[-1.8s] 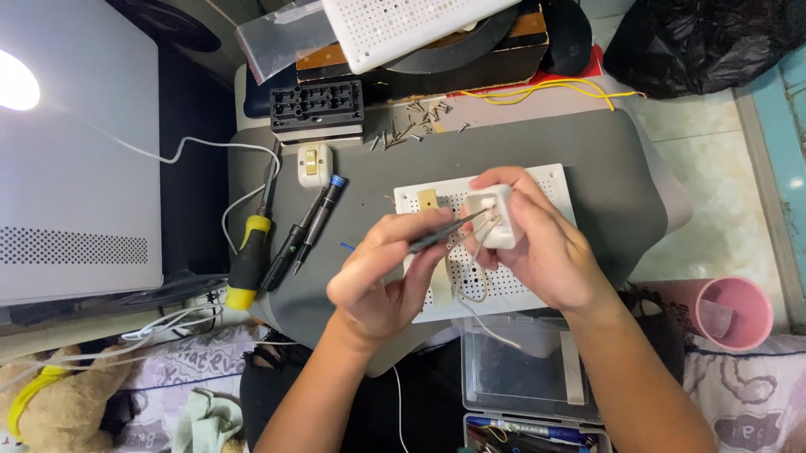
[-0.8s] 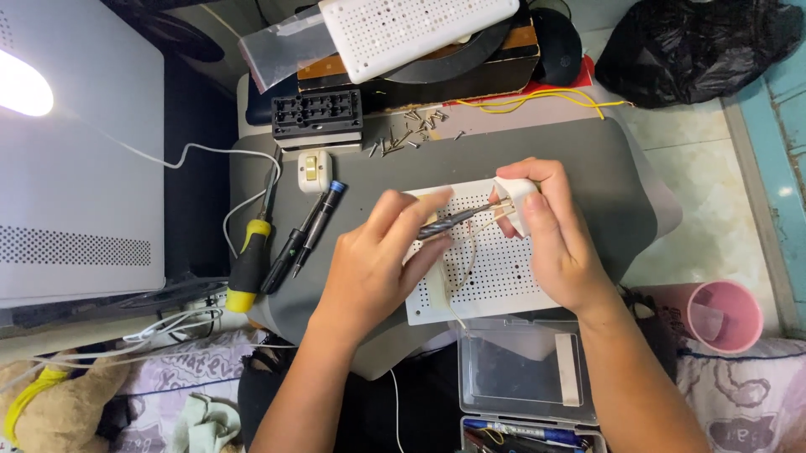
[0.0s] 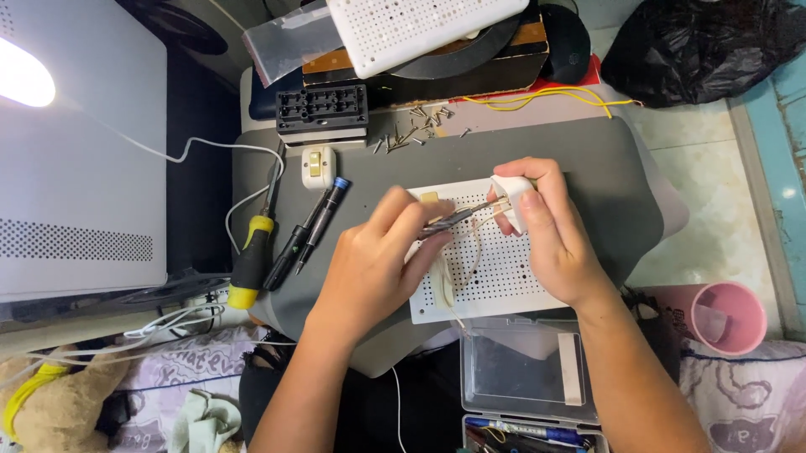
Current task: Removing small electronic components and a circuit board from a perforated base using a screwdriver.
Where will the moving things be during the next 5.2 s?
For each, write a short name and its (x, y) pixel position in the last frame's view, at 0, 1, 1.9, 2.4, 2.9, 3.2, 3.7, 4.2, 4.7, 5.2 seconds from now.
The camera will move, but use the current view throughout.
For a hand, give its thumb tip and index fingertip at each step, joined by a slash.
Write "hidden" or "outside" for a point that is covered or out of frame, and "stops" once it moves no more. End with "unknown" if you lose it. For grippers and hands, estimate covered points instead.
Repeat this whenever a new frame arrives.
slim silver screwdriver with blue cap: (443, 224) (446, 218) (363, 177) (330, 180) (457, 228) (458, 227) (447, 238) (441, 234) (447, 238) (465, 251)
white switch with green rocker: (513, 203) (503, 202) (530, 189) (518, 202) (515, 205) (517, 206) (523, 208) (521, 207) (553, 218) (564, 233)
short white wire: (479, 249) (475, 251) (388, 259) (379, 251) (367, 216) stops
short white wire: (446, 282) (443, 283) (486, 266) (481, 278) (459, 255) (469, 242) (453, 249) (461, 253) (500, 267) (506, 254)
left hand: (445, 232)/(441, 218) (435, 222)/(435, 222) (366, 195)/(368, 187) (348, 192)/(324, 165) (446, 234)/(446, 229) (445, 231)/(446, 229) (458, 245)/(456, 219) (448, 238)/(452, 223) (452, 241)/(466, 228) (457, 245)/(479, 244)
right hand: (532, 193)/(501, 176) (527, 194)/(495, 181) (550, 170)/(524, 157) (544, 185)/(510, 169) (544, 187)/(514, 177) (544, 194)/(516, 182) (542, 211)/(516, 193) (543, 204)/(518, 188) (503, 240)/(561, 196) (503, 256)/(564, 214)

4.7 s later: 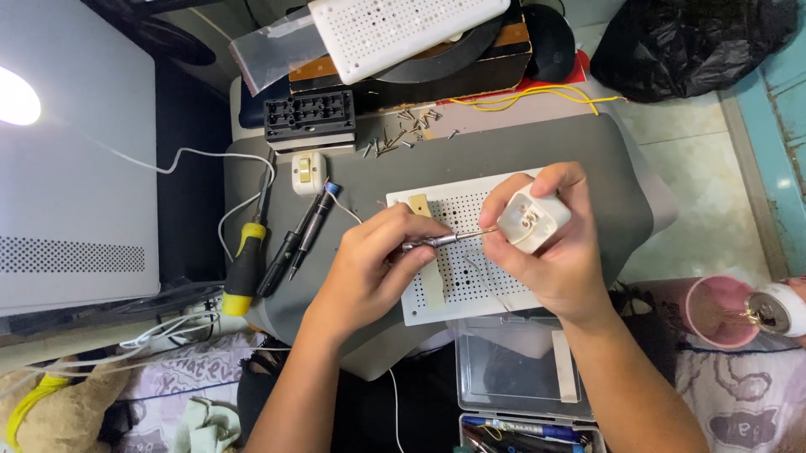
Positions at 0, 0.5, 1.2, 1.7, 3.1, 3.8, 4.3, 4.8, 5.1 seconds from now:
slim silver screwdriver with blue cap: (431, 242) (448, 254) (451, 267) (435, 242) (293, 167) (311, 173) (292, 222) (299, 258) (334, 225)
white switch with green rocker: (533, 219) (542, 233) (542, 246) (510, 219) (489, 227) stops
short white wire: (354, 216) (354, 216) (354, 216) (354, 216) (354, 216) (351, 209) (361, 231) (377, 264) (385, 243)
short white wire: (485, 268) (488, 256) (487, 265) (461, 257) (351, 246) (375, 221) (391, 248) (396, 265) (395, 237)
left hand: (435, 244)/(449, 231) (440, 249)/(463, 246) (439, 251)/(460, 265) (472, 268)/(458, 234) (312, 176)/(324, 192) (326, 182)/(351, 192) (309, 220)/(330, 222) (311, 242)/(320, 248) (347, 221)/(354, 226)
right hand: (488, 241)/(542, 197) (487, 258)/(543, 214) (482, 270)/(542, 230) (519, 220)/(514, 190) (396, 289)/(394, 256) (394, 229)/(360, 225) (371, 234)/(348, 197) (373, 299)/(331, 249) (398, 248)/(404, 292)

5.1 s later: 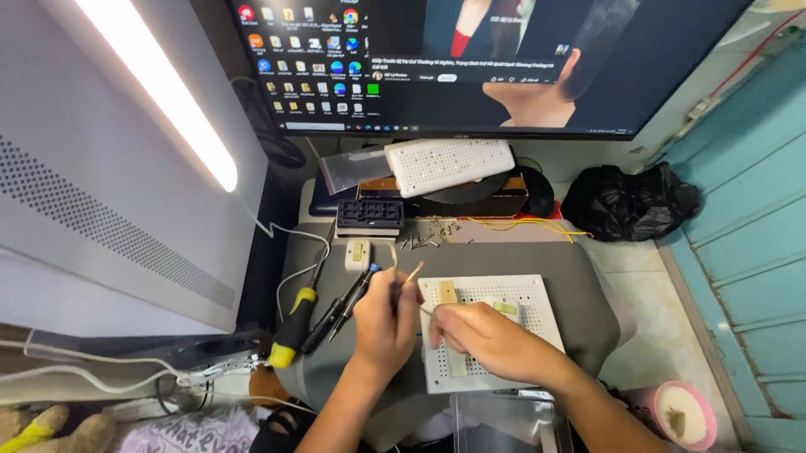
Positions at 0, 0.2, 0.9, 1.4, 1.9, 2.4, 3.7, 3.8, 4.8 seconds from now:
slim silver screwdriver with blue cap: (395, 289) (406, 286) (424, 276) (411, 274) (407, 269) (402, 273) (407, 246) (396, 237) (286, 236)
white switch with green rocker: (508, 311) (508, 311) (508, 311) (508, 311) (508, 311) (508, 311) (523, 298) (524, 282) (382, 255)
short white wire: (426, 311) (432, 309) (498, 237) (518, 218) (502, 221) (524, 223) stops
short white wire: (426, 311) (431, 309) (492, 239) (521, 221) (505, 223) (534, 227) stops
left hand: (407, 288)/(409, 292) (413, 289)/(412, 281) (430, 273)/(436, 264) (416, 272)/(424, 269) (410, 271)/(418, 268) (409, 272)/(418, 265) (391, 268)/(419, 268) (381, 264)/(409, 257) (296, 261)/(318, 244)
right hand: (441, 312)/(440, 350) (455, 319)/(450, 347) (537, 232)/(528, 238) (539, 232)/(542, 224) (525, 222)/(527, 226) (558, 323)/(522, 299) (540, 289)/(503, 274) (530, 291)/(521, 260) (383, 271)/(387, 242)

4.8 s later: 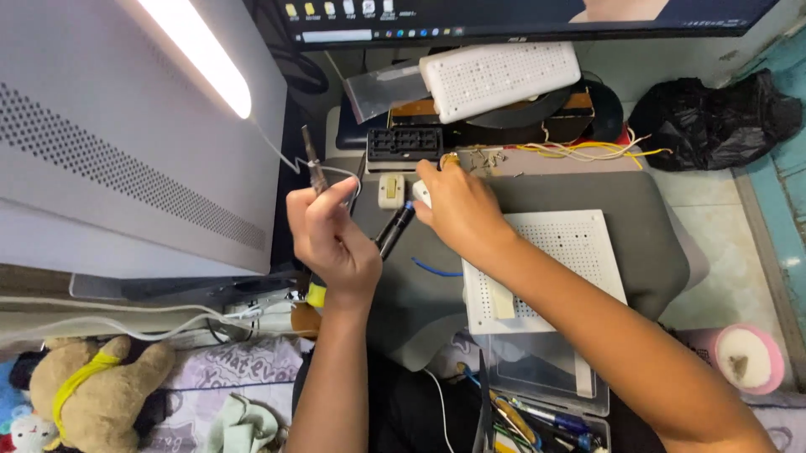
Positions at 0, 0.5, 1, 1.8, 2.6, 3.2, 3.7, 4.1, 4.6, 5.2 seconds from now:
slim silver screwdriver with blue cap: (316, 174) (356, 191) (356, 200) (369, 210) (393, 220) (398, 222) (404, 223) (405, 223) (409, 224) (432, 187)
clear plastic toolbox: (563, 393) (563, 393) (563, 393) (563, 393) (539, 398) (520, 373) (475, 337) hidden hidden hidden
left hand: (331, 202)/(353, 181) (394, 234)/(378, 226) (385, 256)/(368, 240) (373, 214)/(396, 203) (414, 204)/(405, 226) (424, 210)/(403, 226) (426, 205)/(419, 217) (427, 207)/(422, 215) (433, 208)/(437, 206) (432, 177)/(444, 184)
right hand: (422, 210)/(426, 177) (433, 218)/(430, 188) (422, 211)/(428, 188) (639, 361)/(654, 354) (570, 372)/(572, 359) (540, 326)/(535, 323) (516, 307)/(515, 293) (497, 301)/(501, 280) (490, 305)/(501, 272) (572, 397)/(557, 399)

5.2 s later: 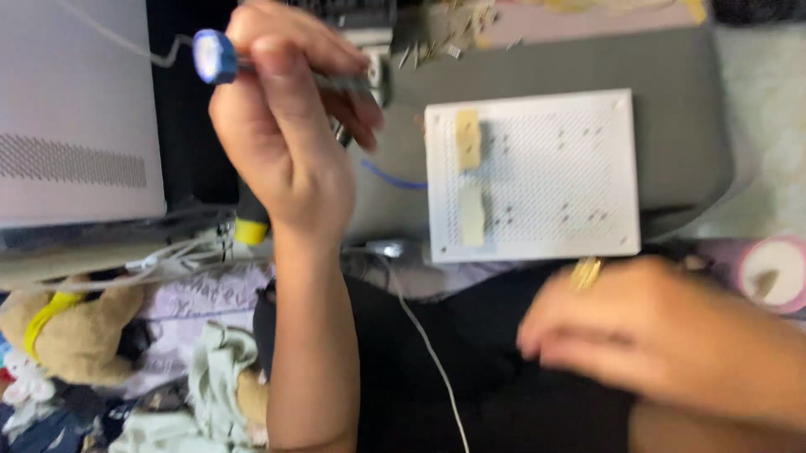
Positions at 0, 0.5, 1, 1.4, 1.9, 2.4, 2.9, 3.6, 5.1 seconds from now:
slim silver screwdriver with blue cap: (296, 76) (366, 77) (460, 113) (466, 111) (460, 112) (464, 127) (418, 114) (445, 108) (361, 64)
beige fuse cover: (469, 138) (469, 138) (469, 138) (462, 142) (463, 143) (464, 136) (481, 103) (508, 105) outside
left hand: (264, 52)/(337, 69) (393, 89)/(388, 49) (488, 161)/(459, 109) (476, 163)/(462, 108) (478, 177)/(457, 116) (466, 144)/(459, 125) (448, 110)/(398, 150) (480, 137)/(462, 105) (359, 71)/(397, 65)
right hand: (546, 357)/(529, 354) (461, 178)/(458, 97) (500, 171)/(483, 98) (490, 170)/(488, 105) (478, 177)/(479, 106) (472, 180)/(477, 110) (516, 136)/(478, 90) (524, 131)/(519, 109) (481, 120)/(476, 84)

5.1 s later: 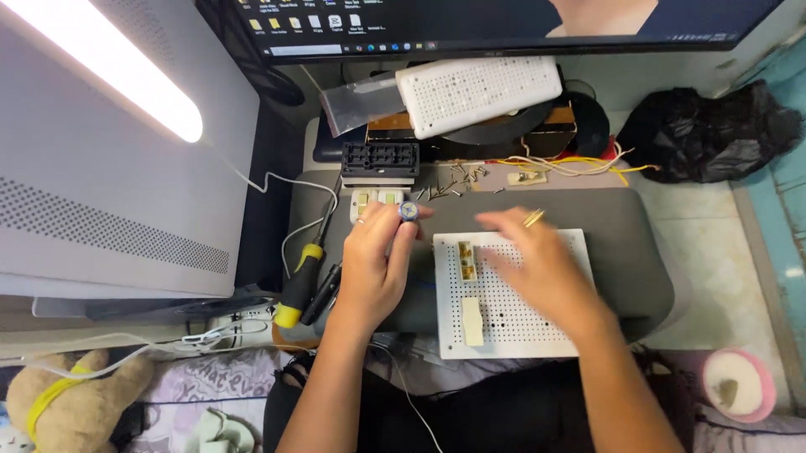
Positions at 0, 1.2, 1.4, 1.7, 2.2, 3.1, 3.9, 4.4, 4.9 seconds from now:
slim silver screwdriver with blue cap: (408, 214) (456, 234) (468, 234) (468, 232) (466, 234) (468, 234) (466, 234) stops
left hand: (407, 219)/(431, 215) (462, 242)/(455, 204) (467, 243)/(478, 209) (468, 241)/(481, 208) (473, 240)/(478, 208) (469, 242)/(478, 211) (465, 239)/(474, 203) (467, 244)/(477, 203) (463, 244)/(466, 201)
right hand: (482, 249)/(478, 224) (472, 298)/(472, 253) (467, 296)/(470, 250) (469, 296)/(464, 251) (467, 297)/(464, 256) (468, 296)/(464, 255) (473, 298)/(471, 253) stops

